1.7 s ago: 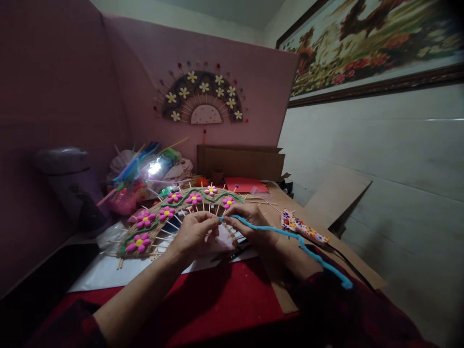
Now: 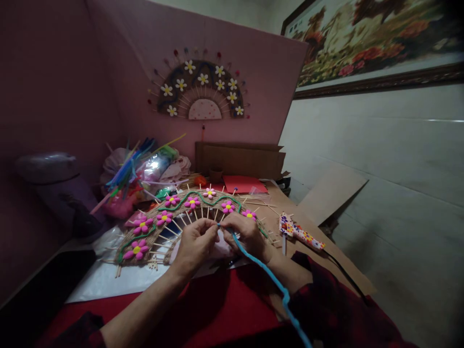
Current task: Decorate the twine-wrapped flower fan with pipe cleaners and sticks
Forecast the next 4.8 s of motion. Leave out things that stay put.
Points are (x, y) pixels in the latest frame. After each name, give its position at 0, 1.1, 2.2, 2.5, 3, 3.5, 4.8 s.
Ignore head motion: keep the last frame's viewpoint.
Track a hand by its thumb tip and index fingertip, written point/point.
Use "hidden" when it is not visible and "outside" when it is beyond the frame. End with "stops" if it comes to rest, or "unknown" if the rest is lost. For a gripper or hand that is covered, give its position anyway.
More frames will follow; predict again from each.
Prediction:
light blue pipe cleaner: (270, 274) (272, 254) (252, 252) (274, 247) (271, 245) (243, 261) (271, 246)

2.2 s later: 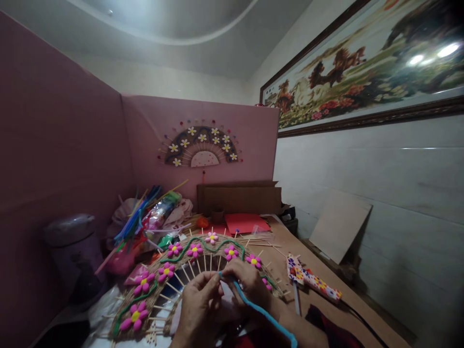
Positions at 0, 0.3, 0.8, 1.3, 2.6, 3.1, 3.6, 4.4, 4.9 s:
light blue pipe cleaner: (262, 311) (284, 302) (282, 300) (254, 324) (281, 302) (260, 324) (278, 304) (272, 311) (272, 308)
right hand: (227, 278)/(223, 279) (231, 278)/(228, 282) (228, 281)/(227, 281) (230, 287)/(226, 286) (230, 285)/(226, 285) (221, 287)/(216, 286) (229, 275)/(222, 276) (225, 284)/(223, 287) (228, 282)/(222, 285)

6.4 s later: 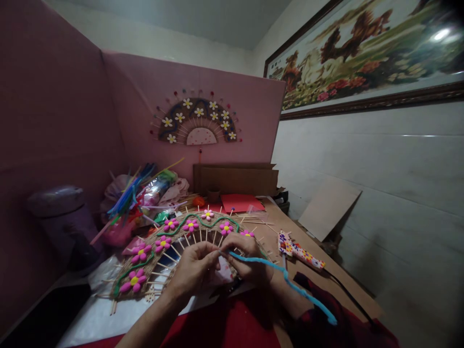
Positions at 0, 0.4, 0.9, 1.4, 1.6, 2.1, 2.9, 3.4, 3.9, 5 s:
light blue pipe cleaner: (273, 266) (272, 258) (258, 286) (270, 271) (272, 266) (259, 279) (255, 281) (258, 283) (257, 286) (270, 262)
left hand: (224, 251)/(220, 257) (222, 249)/(219, 257) (218, 245)/(214, 252) (225, 247)/(222, 262) (227, 252)/(223, 260) (219, 246)/(215, 259) (220, 246)/(217, 260) (219, 246)/(215, 261) (219, 247)/(215, 261) (223, 249)/(222, 240)
right hand: (223, 254)/(223, 256) (223, 256)/(221, 255) (221, 257)/(216, 255) (226, 252)/(223, 254) (226, 258)/(224, 259) (222, 257)/(219, 258) (221, 252)/(217, 251) (221, 254)/(213, 250) (222, 255)/(215, 255) (221, 253)/(217, 260)

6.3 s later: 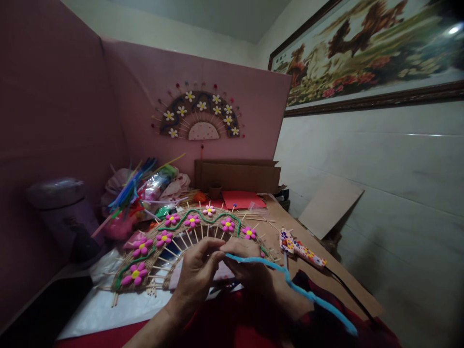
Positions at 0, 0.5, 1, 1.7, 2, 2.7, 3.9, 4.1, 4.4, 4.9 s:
light blue pipe cleaner: (276, 267) (274, 265) (273, 286) (275, 281) (242, 312) (258, 284) (246, 282) (246, 279) (247, 281) (251, 280)
left hand: (226, 252)/(226, 247) (225, 251)/(225, 245) (221, 243)/(220, 251) (222, 245)/(221, 255) (219, 249)/(219, 258) (222, 249)/(223, 253) (219, 241)/(216, 254) (219, 242)/(218, 250) (220, 247)/(222, 253) (220, 242)/(218, 252)
right hand: (223, 254)/(220, 259) (223, 254)/(217, 254) (226, 252)/(215, 244) (228, 256)/(223, 252) (222, 270)/(219, 259) (230, 249)/(226, 251) (223, 252)/(219, 255) stops

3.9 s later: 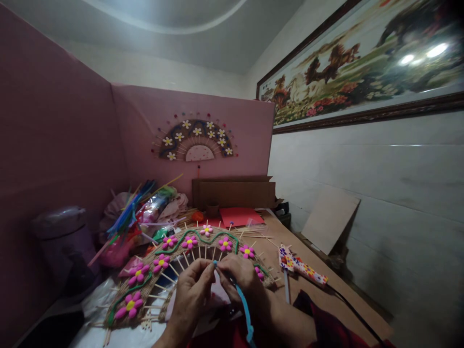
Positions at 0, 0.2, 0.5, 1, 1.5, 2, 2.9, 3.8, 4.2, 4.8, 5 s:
right hand: (221, 274)/(218, 277) (222, 270)/(217, 272) (223, 271)/(218, 272) (223, 273)/(218, 273) (220, 271)/(214, 267) (221, 267)/(215, 271) (221, 273)/(217, 275) (221, 274)/(215, 275) (221, 273)/(214, 272) (216, 269)/(211, 266) (215, 271)/(210, 269)

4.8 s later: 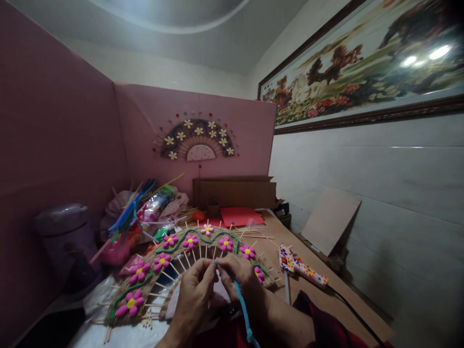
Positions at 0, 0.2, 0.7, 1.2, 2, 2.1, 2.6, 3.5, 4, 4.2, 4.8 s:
light blue pipe cleaner: (243, 305) (241, 307) (237, 311) (246, 307) (248, 303) (248, 303) (251, 303) (253, 278) (244, 306) stops
right hand: (217, 268)/(212, 265) (216, 270)/(211, 268) (220, 274)/(214, 274) (222, 269)/(214, 268) (224, 268)/(219, 270) (225, 267)/(219, 269) (225, 266)/(219, 268) (228, 261)/(221, 255) (218, 264)/(218, 267) (219, 263)/(220, 268) (221, 262)/(223, 268)

